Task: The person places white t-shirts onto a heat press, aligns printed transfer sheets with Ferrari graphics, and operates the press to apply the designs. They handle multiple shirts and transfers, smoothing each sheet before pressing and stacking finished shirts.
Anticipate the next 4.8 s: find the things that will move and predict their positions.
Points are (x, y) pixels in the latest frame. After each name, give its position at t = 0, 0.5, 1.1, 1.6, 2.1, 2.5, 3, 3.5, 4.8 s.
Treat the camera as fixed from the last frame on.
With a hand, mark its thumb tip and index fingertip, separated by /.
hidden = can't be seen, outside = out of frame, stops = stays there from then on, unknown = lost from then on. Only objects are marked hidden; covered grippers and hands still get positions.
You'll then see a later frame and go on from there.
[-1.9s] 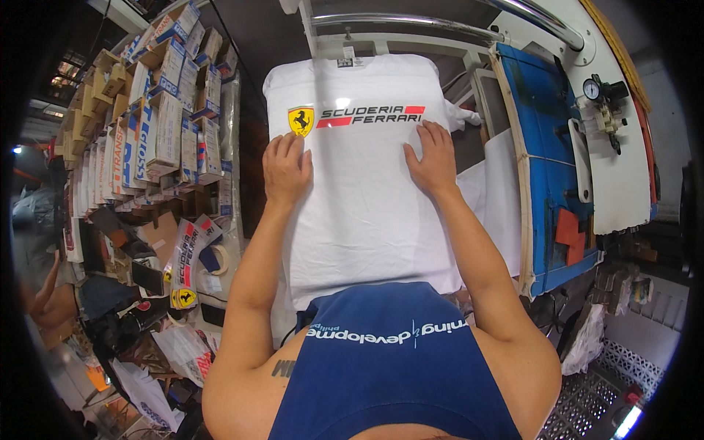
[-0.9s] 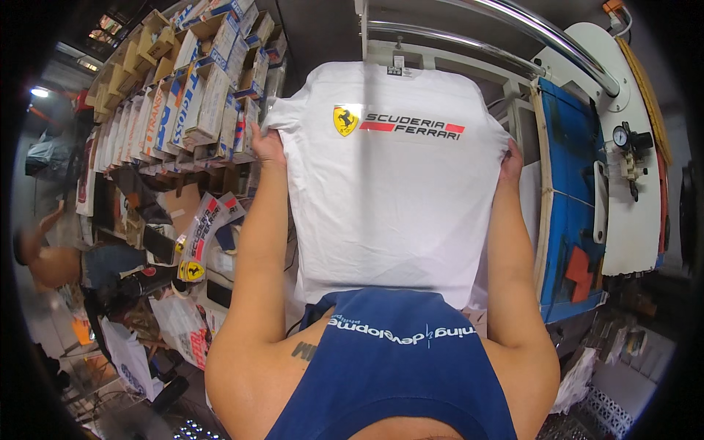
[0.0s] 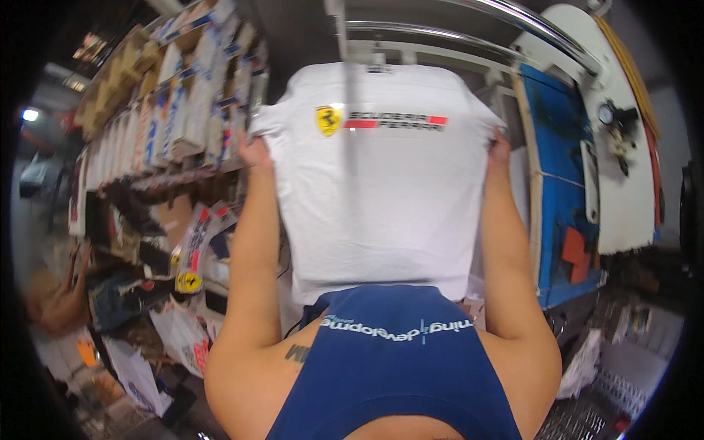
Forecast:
sliding heat press head with blue platen: (583, 176) (583, 176) (583, 176) (583, 176) (583, 176) (583, 176) (583, 176) (582, 175) (403, 171)
left hand: (235, 129)/(248, 118) (284, 135)/(277, 132) (329, 154)/(324, 135) (326, 155)/(323, 136) (323, 165)/(322, 143) unknown
right hand: (493, 124)/(487, 121) (469, 144)/(484, 135) (432, 155)/(446, 137) (431, 156)/(444, 137) (433, 166)/(446, 145) (433, 169)/(447, 146) (538, 201)/(549, 188) (599, 237)/(607, 245) (379, 274)/(461, 259)

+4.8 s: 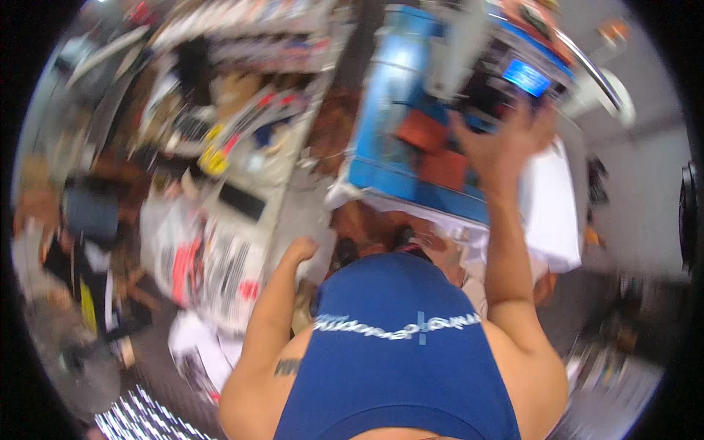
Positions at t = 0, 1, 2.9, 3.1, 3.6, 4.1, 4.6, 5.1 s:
white t-shirt with Ferrari graphic: (550, 209) (560, 229) outside outside outside outside outside hidden
sliding heat press head with blue platen: (462, 93) (479, 116) (479, 116) (479, 116) (479, 116) (479, 116) (479, 116) (473, 108)
left hand: (318, 245)/(311, 249) (472, 276)/(464, 271) outside outside (495, 410)/(489, 419) (454, 426)/(451, 431) (411, 340)/(403, 336) (360, 294)/(356, 290)
right hand: (458, 116)/(520, 88) (566, 200)/(565, 194) unknown

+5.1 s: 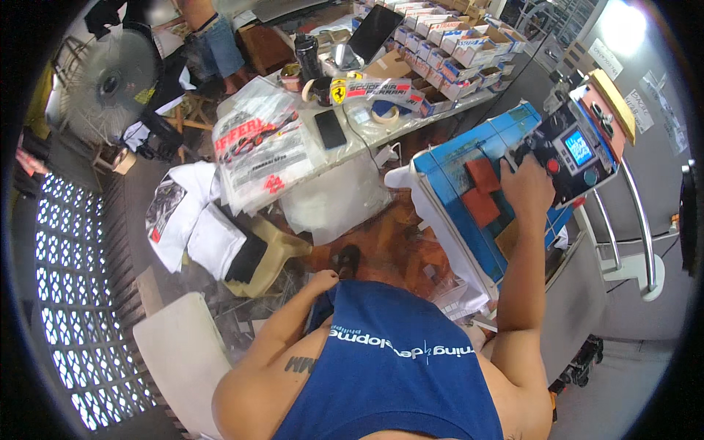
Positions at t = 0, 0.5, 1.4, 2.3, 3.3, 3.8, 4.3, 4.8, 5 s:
white t-shirt with Ferrari graphic: (424, 209) (424, 209) (424, 209) (424, 209) (424, 209) (494, 200) (492, 194) (550, 151) (579, 129)
sliding heat press head with blue platen: (533, 176) (527, 160) (532, 168) (531, 179) (577, 230) (597, 298) (602, 303) stops
left hand: (337, 280)/(336, 276) (321, 231)/(319, 230) (346, 266)/(345, 269) (332, 288)/(333, 286) (331, 253)/(329, 252) (395, 175)/(396, 181) (364, 169)/(364, 172) (489, 56)/(497, 62) (495, 19)/(501, 28)
right hand: (511, 165)/(526, 164) (516, 160)/(529, 175) (508, 163)/(520, 167) (502, 166)/(513, 159) (563, 250)/(571, 259) (594, 331)/(591, 345) (489, 298)/(489, 300) (621, 247)/(613, 240) (655, 245)/(648, 243)

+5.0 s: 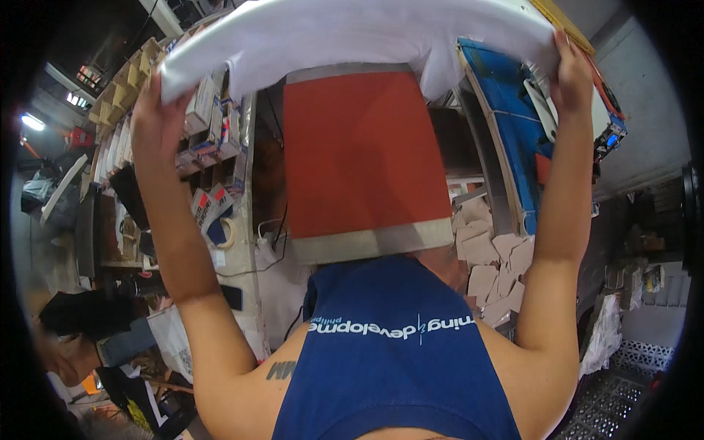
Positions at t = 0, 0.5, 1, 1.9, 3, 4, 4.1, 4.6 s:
white t-shirt with Ferrari graphic: (357, 38) (364, 149) (365, 150) (381, 139) (397, 142) (377, 123) stops
left hand: (155, 78)/(172, 68) (272, 170)/(268, 168) (294, 86)/(296, 87) (393, 68)/(392, 68) (414, 72)/(417, 73) (341, 190)/(337, 170) (343, 203)/(341, 187) (201, 211)/(199, 207)
right hand: (555, 37)/(542, 39) (446, 143)/(448, 141) (421, 96)/(423, 99) (434, 150)/(439, 156) (452, 183)/(446, 184) (460, 175)/(467, 175) (443, 174)/(454, 166) (438, 210)/(440, 203)

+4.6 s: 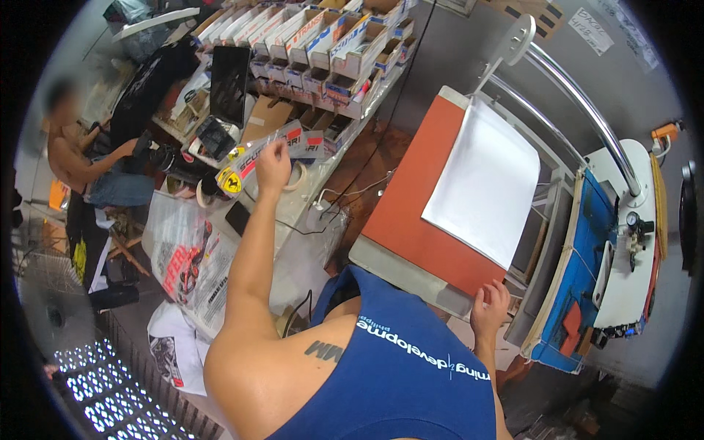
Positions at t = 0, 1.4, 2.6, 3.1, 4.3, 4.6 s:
left hand: (288, 143)/(288, 137) (352, 38)/(347, 35) (338, 38)/(343, 35) (343, 37)/(341, 31) (386, 60)/(398, 56) (426, 279)/(435, 276)
right hand: (482, 290)/(487, 286) (469, 281)/(470, 277) (461, 282)/(461, 279) (461, 282)/(462, 278) (456, 277)/(456, 275) (450, 268)/(442, 270)

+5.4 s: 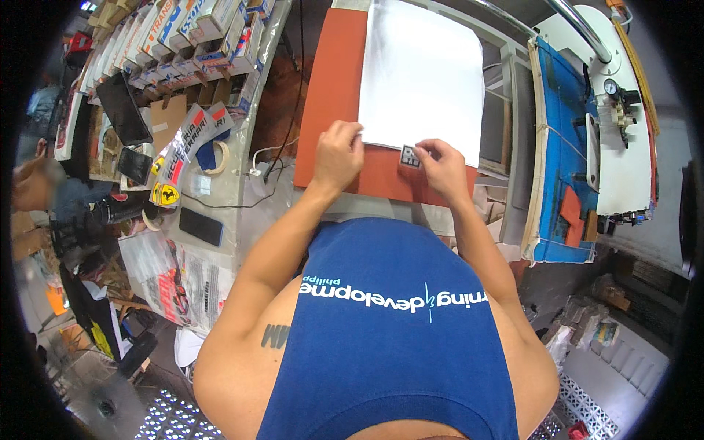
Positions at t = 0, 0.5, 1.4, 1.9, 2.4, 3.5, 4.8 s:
small black DC logo transfer: (410, 156) (384, 111) (384, 111) (378, 111) stops
left hand: (360, 137)/(360, 133) (347, 133)/(341, 132) (348, 124)/(355, 107) (342, 133)/(360, 128) (346, 119)/(369, 106) (334, 125)/(363, 116) (336, 122)/(353, 116)
right hand: (416, 146)/(417, 145) (480, 161)/(469, 179) (443, 137)/(447, 135) (385, 122)/(383, 114) stops

